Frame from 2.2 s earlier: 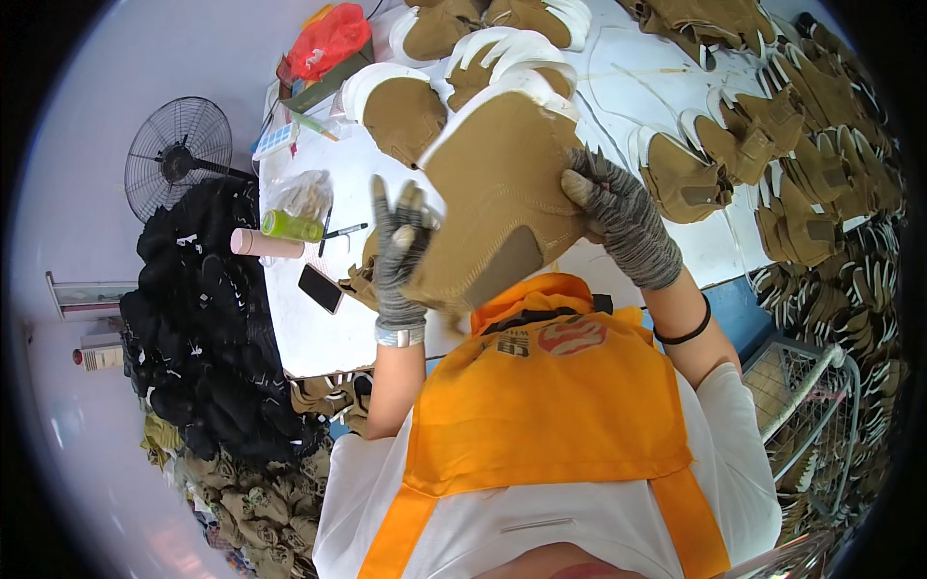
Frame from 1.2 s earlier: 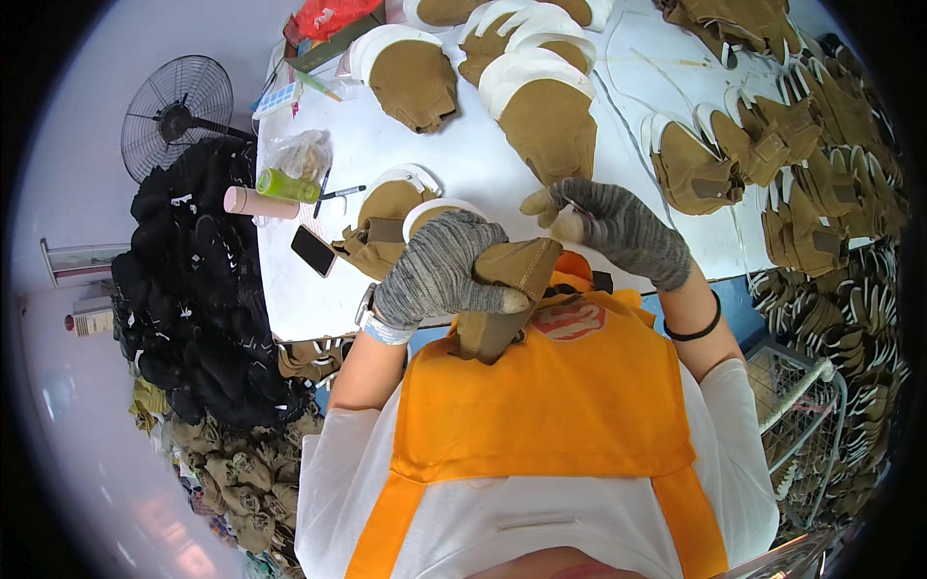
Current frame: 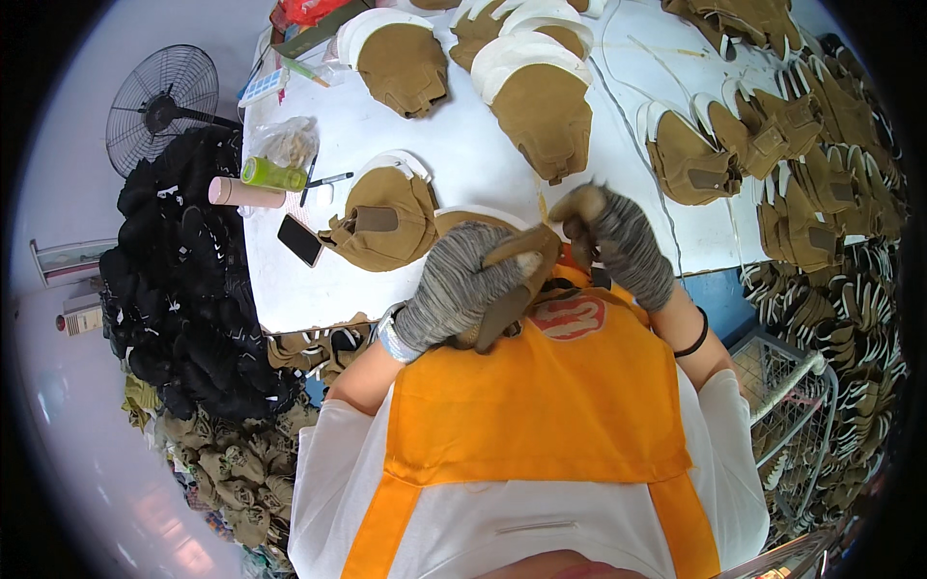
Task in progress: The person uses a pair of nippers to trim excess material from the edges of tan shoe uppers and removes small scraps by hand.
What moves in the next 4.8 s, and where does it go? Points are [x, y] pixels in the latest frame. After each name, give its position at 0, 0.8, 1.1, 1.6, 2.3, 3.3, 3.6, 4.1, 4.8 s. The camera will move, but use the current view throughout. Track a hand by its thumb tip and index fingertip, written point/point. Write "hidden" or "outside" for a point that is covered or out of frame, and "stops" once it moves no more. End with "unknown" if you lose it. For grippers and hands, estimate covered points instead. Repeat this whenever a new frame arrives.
small metal nippers: hidden [528, 225] [531, 226] [536, 229] [529, 233] [534, 238] [531, 236] [528, 229] [569, 205]
left hand: [532, 266]/[526, 253] [528, 250]/[525, 248] [533, 252]/[534, 243] [540, 257]/[538, 250] [545, 260]/[541, 259] [547, 269]/[523, 205] [547, 269]/[524, 205] [545, 261]/[520, 202] [542, 259]/[504, 194]
right hand: [559, 241]/[556, 221] [560, 226]/[526, 197] [562, 228]/[533, 203] [567, 236]/[541, 213] [560, 242]/[531, 213] [564, 247]/[538, 214] [561, 249]/[535, 221] [556, 236]/[535, 206] [540, 209]/[554, 196]

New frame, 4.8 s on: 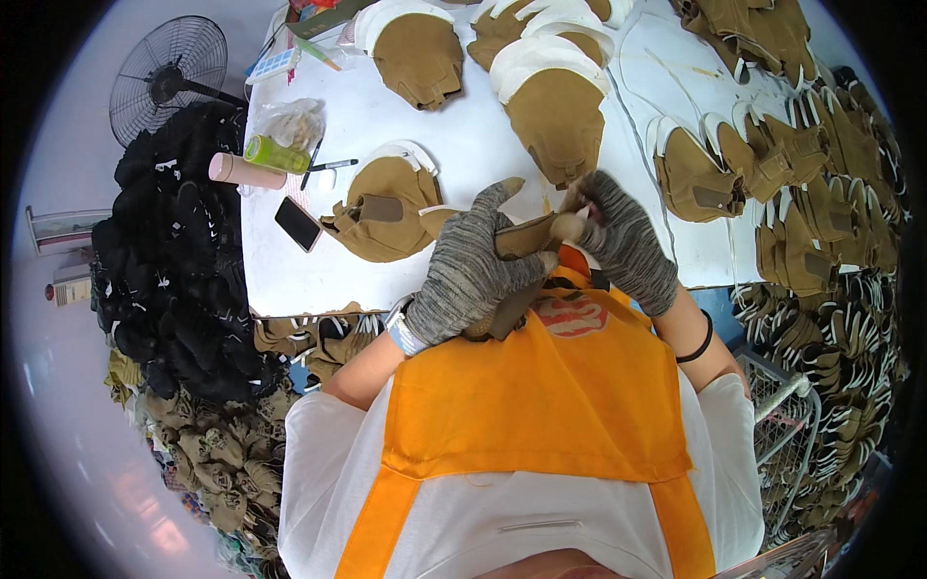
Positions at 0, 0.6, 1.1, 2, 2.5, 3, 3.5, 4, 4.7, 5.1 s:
tan shoe upper with white edge: [519, 261] [491, 188] [482, 208] [460, 205] [476, 206] [481, 206] [485, 210] [480, 204] [496, 211] [501, 212]
small metal nippers: [582, 211] [643, 167] [613, 188] [557, 230] [565, 236] [560, 239] [551, 234] [553, 227] [554, 230] [566, 228]
left hand: [551, 263]/[516, 195] [426, 200]/[440, 170] [474, 254]/[470, 208] [462, 270]/[447, 212] [476, 248]/[471, 197] [479, 251]/[474, 196] [473, 241]/[479, 187] [472, 236]/[471, 186] [482, 243]/[486, 181] [486, 240]/[494, 190]
right hand: [554, 213]/[566, 201] [611, 189]/[616, 149] [569, 209]/[576, 178] [566, 247]/[558, 210] [583, 249]/[565, 208] [574, 250]/[544, 224] [563, 249]/[552, 219] [568, 240]/[558, 211] [572, 241]/[562, 218] [572, 244]/[568, 219]

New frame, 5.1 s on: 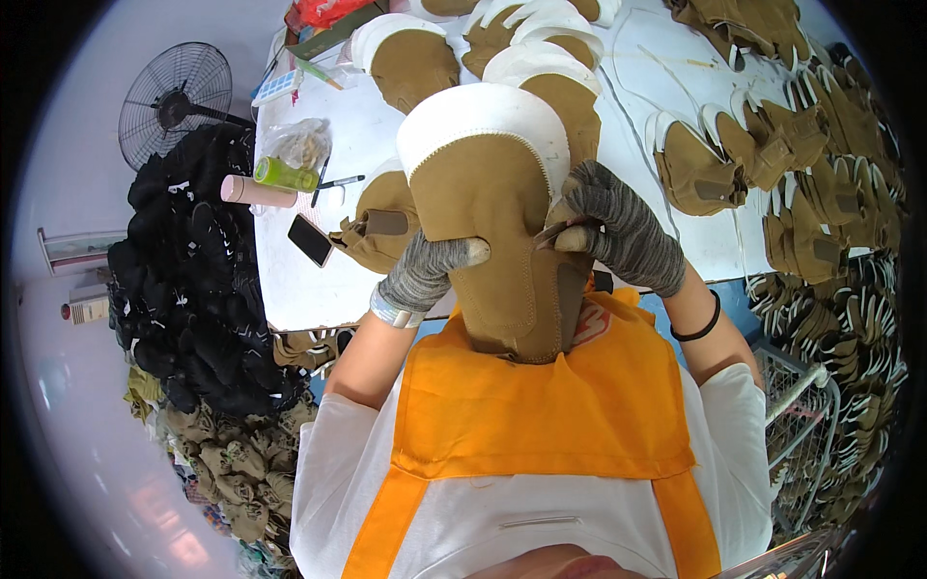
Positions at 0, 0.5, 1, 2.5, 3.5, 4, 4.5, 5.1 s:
tan shoe upper with white edge: [495, 220] [449, 193] [469, 211] [466, 165] [511, 195] [467, 148] [409, 190] [372, 218]
small metal nippers: [556, 232] [616, 219] [566, 182] [641, 134] [624, 136] [582, 154] [476, 148] [431, 167]
left hand: [480, 247]/[490, 199] [453, 239]/[431, 202] [488, 218]/[449, 174] [392, 139]/[429, 122] [449, 173]/[484, 166] [424, 186]/[430, 162] [333, 224]/[346, 178] [305, 258]/[317, 224]
right hand: [563, 247]/[558, 222] [563, 243]/[568, 202] [516, 194]/[533, 179] [609, 156]/[605, 149] [590, 133]/[581, 129] [569, 146]/[567, 170] [462, 160]/[445, 165] [405, 182]/[412, 178]

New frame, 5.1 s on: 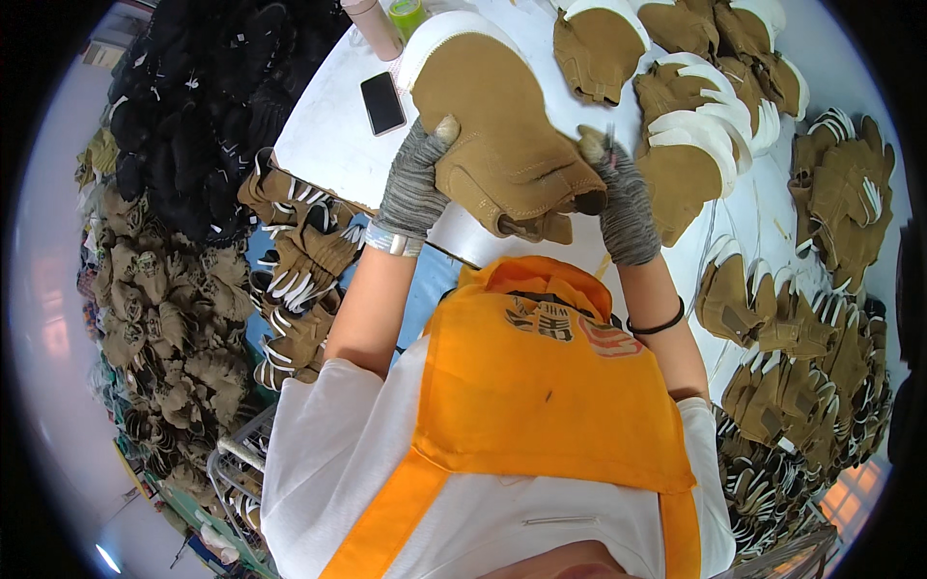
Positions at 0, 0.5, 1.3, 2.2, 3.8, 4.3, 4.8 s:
tan shoe upper with white edge: [492, 133] [537, 132] [608, 180] [573, 173] [820, 238] stops
tan shoe upper with white edge: [597, 48] [597, 48] [597, 48] [597, 48] [601, 37] [602, 21] [684, 77]
small metal nippers: [610, 148] [642, 216] [653, 237] hidden hidden hidden [756, 150]
left hand: [449, 121]/[465, 98] [458, 99]/[471, 75] [435, 94]/[426, 53] [511, 139]/[531, 127] [529, 119]/[528, 107] [528, 119]/[526, 110] [593, 65]/[604, 61]
right hand: [585, 140]/[577, 137] [589, 205]/[603, 174] [631, 221]/[621, 196] [659, 182]/[624, 186] [598, 112]/[598, 99] [645, 44]/[643, 38] [742, 125]/[750, 102]

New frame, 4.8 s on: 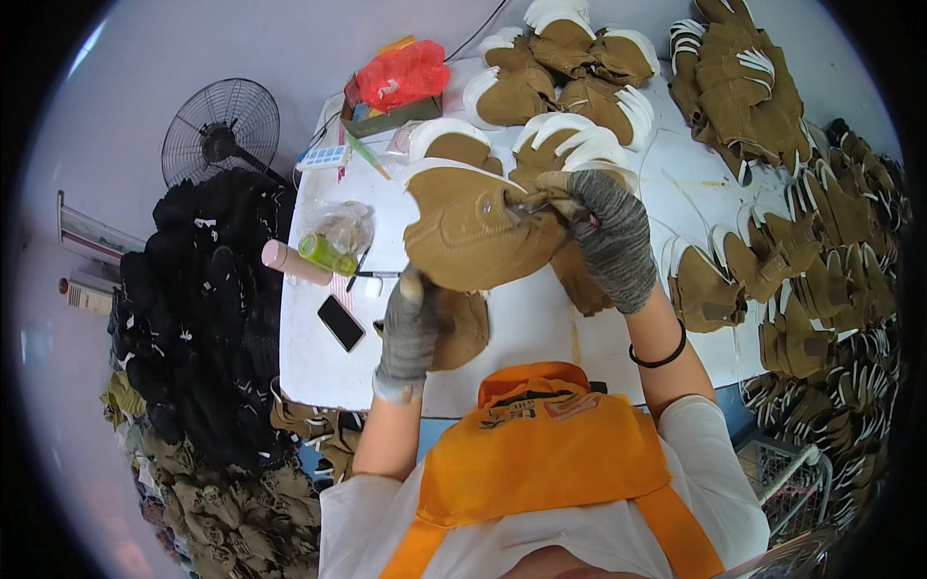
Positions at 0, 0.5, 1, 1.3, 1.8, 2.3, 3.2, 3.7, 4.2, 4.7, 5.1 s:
tan shoe upper with white edge: [478, 229] [539, 318] [539, 311] [530, 302] [544, 331] [551, 334] [546, 336] [547, 339] [546, 333] [487, 264] [499, 266]
small metal nippers: [582, 217] [659, 236] [655, 282] [672, 318] [647, 316] [644, 306] [622, 303] [622, 301] [693, 307] [639, 315] [622, 334]
left hand: [414, 278]/[437, 243] [479, 306]/[509, 277] [467, 330]/[497, 293] [469, 335]/[491, 285] [496, 318]/[528, 289] [491, 316]/[537, 296] [486, 323]/[524, 301] [487, 322]/[524, 308] [483, 321]/[530, 290] [485, 347]/[469, 277] [438, 295]/[472, 263]
right hand: [559, 207]/[548, 183] [636, 258]/[622, 262] [632, 306]/[614, 293] [633, 314]/[640, 287] [630, 297]/[638, 278] [645, 312]/[649, 276] [644, 311]/[646, 278] [643, 316]/[645, 291] [670, 318]/[662, 287] [629, 335]/[601, 346] [600, 352]/[589, 344]

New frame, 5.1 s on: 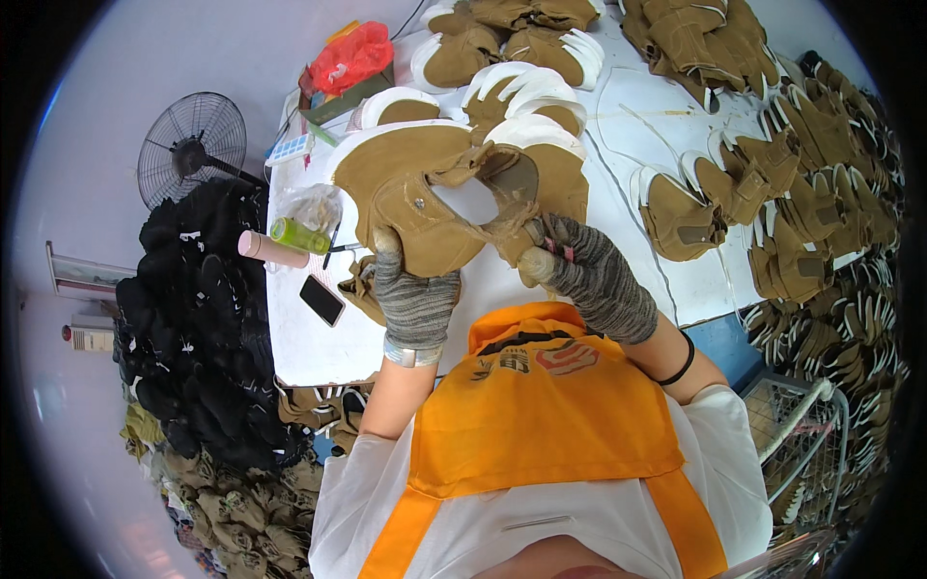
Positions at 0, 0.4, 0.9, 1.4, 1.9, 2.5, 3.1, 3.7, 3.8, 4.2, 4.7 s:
tan shoe upper with white edge: [427, 200] [446, 212] [437, 198] [494, 247] [465, 199] [485, 210] [496, 265] [498, 265] [500, 265] [504, 265] [506, 260]
small metal nippers: [550, 239] [558, 223] [604, 204] [573, 191] [602, 214] [561, 253] [517, 293] [510, 268] [503, 272] [502, 274] [529, 255]
left hand: [371, 236]/[402, 203] [393, 233]/[428, 200] [433, 253]/[435, 209] [426, 249]/[459, 219] [475, 273]/[463, 221] [496, 276]/[478, 239] [481, 309]/[483, 269] [462, 311]/[472, 260] [464, 311]/[476, 262] [474, 318]/[485, 266] [464, 314]/[477, 257]
right hand: [526, 257]/[520, 256] [536, 232]/[520, 225] [563, 208]/[572, 174] [546, 221]/[545, 186] [570, 215]/[562, 195] [565, 221]/[546, 202] [513, 272]/[505, 247] [519, 279]/[513, 244] [517, 280]/[510, 247] [524, 276]/[508, 256] [540, 260]/[537, 228]

